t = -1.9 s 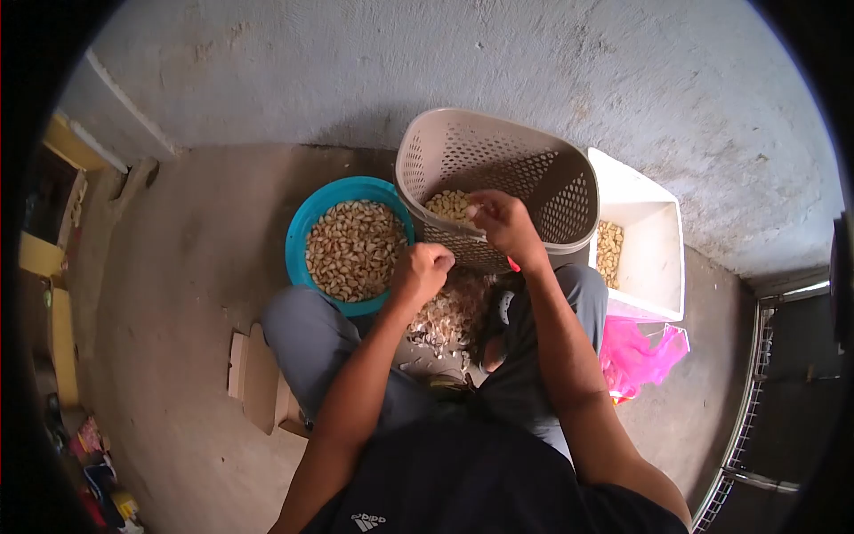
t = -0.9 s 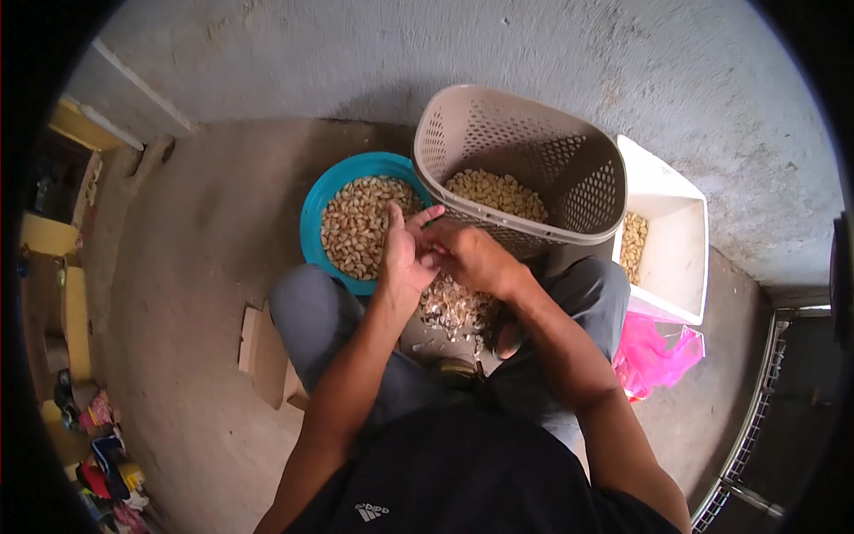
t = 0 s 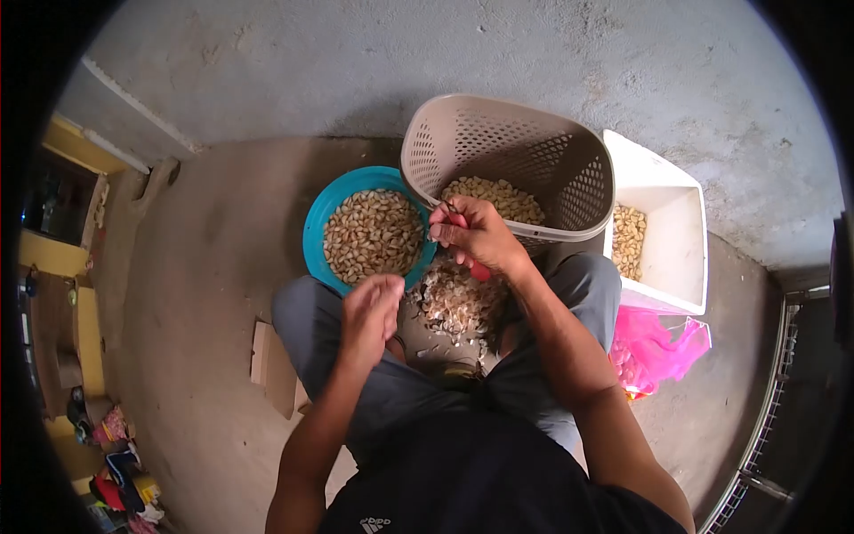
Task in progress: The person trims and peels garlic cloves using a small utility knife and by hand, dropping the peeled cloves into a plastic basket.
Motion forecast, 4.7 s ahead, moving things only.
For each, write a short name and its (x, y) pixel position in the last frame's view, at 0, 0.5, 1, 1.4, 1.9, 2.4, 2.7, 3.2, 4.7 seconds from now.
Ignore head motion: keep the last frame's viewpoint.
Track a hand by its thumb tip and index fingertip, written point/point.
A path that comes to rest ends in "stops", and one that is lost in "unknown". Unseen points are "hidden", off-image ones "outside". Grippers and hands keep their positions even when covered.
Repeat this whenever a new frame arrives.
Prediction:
red utility knife: (467, 243) (470, 241) (464, 238) (476, 233) (457, 248) (466, 245) (509, 219) hidden hidden
garlic clove: (436, 230) (439, 223) (427, 221) (437, 214) (430, 221) (435, 220) (478, 184) hidden hidden
garlic clove: hidden hidden hidden hidden hidden hidden hidden (423, 234) (440, 226)
left hand: (397, 285)/(402, 285) (429, 219)/(442, 208) (423, 212)/(428, 212) (430, 217)/(434, 220) (424, 223)/(426, 224) (428, 221)/(431, 224) (432, 219)/(433, 229) (414, 204)/(438, 212) (436, 231)/(438, 232)
right hand: (434, 232)/(437, 225) (439, 219)/(434, 213) (433, 226)/(431, 217) (447, 215)/(444, 213) (437, 217)/(432, 216) (444, 213)/(438, 214) (483, 183)/(480, 175) (465, 222)/(462, 209) (448, 230)/(444, 226)

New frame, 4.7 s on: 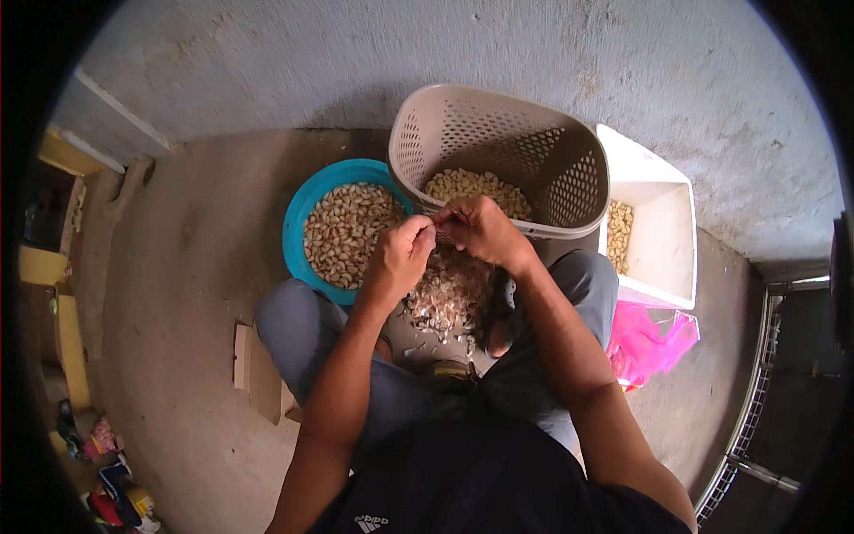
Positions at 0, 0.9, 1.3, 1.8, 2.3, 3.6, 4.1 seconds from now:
red utility knife: hidden (463, 239) (468, 241) (473, 259) (456, 246) (458, 229) hidden
left hand: (430, 231)/(432, 231) (426, 215)/(429, 217) (430, 219)/(434, 222) (426, 213)/(434, 220) (412, 214)/(427, 208) (415, 215)/(424, 214) (421, 215)/(432, 214)
right hand: (443, 229)/(439, 225) (437, 212)/(431, 201) (436, 221)/(432, 213) (428, 224)/(429, 216) (424, 219)/(417, 210) (452, 204)/(444, 194) (457, 210)/(455, 209)

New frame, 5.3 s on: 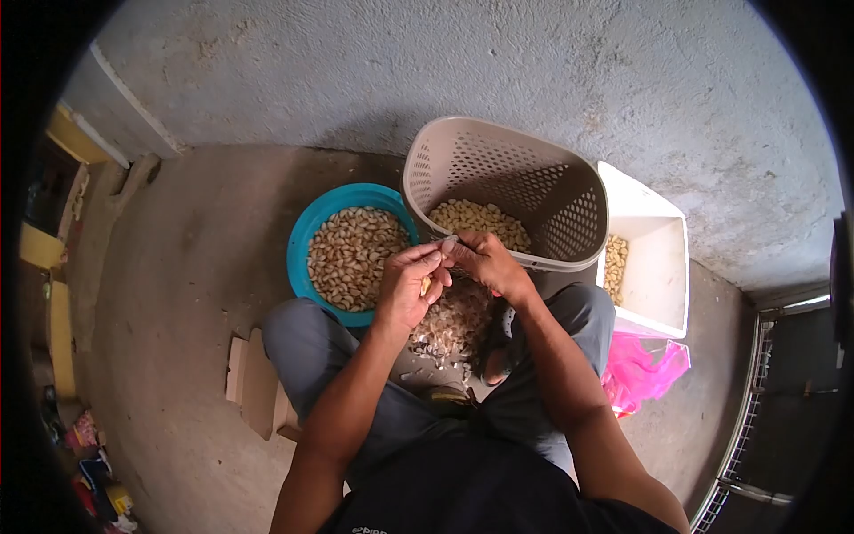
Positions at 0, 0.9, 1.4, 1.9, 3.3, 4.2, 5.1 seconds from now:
red utility knife: (474, 266) (447, 255) (458, 249) (489, 264) (466, 275) (470, 277) (474, 274)
right hand: (446, 246)/(451, 255) (442, 267)/(454, 262) (446, 253)/(460, 257) (459, 253)/(463, 244) (449, 237)/(448, 245) (454, 242)/(452, 242) (445, 248)/(444, 243)

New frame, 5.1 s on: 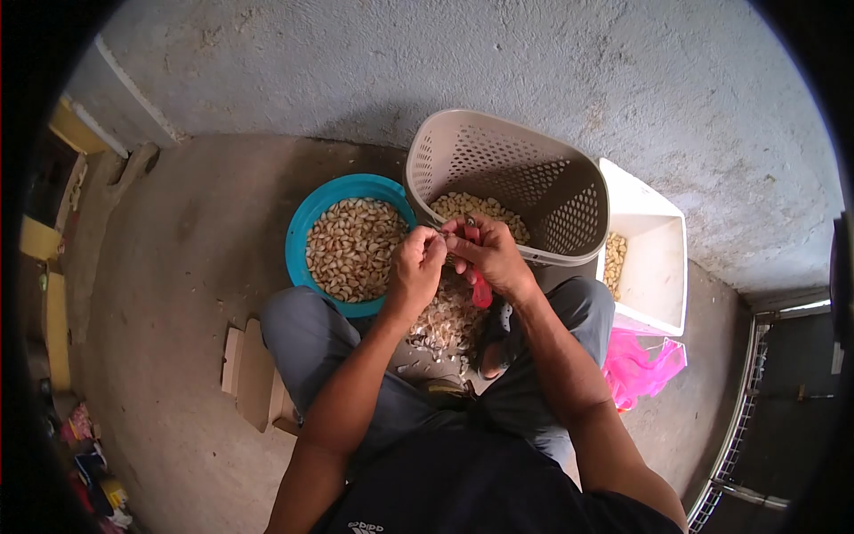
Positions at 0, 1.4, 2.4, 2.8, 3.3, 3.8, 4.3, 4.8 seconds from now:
red utility knife: (476, 264) (581, 359) (470, 246) (487, 276) (480, 270) stops
garlic clove: (443, 236) (471, 259) (450, 240) stops
left hand: (441, 237)/(440, 241) (475, 259)/(475, 266) (444, 230)/(449, 235) (447, 235)/(451, 232) (442, 237)/(448, 238) stops
right hand: (448, 238)/(447, 233) (469, 449)/(482, 434) (450, 251)/(452, 236) (454, 238)/(455, 239) (454, 242)/(455, 240) (446, 245)/(448, 242) (447, 242)/(448, 239) (453, 240)/(451, 236)

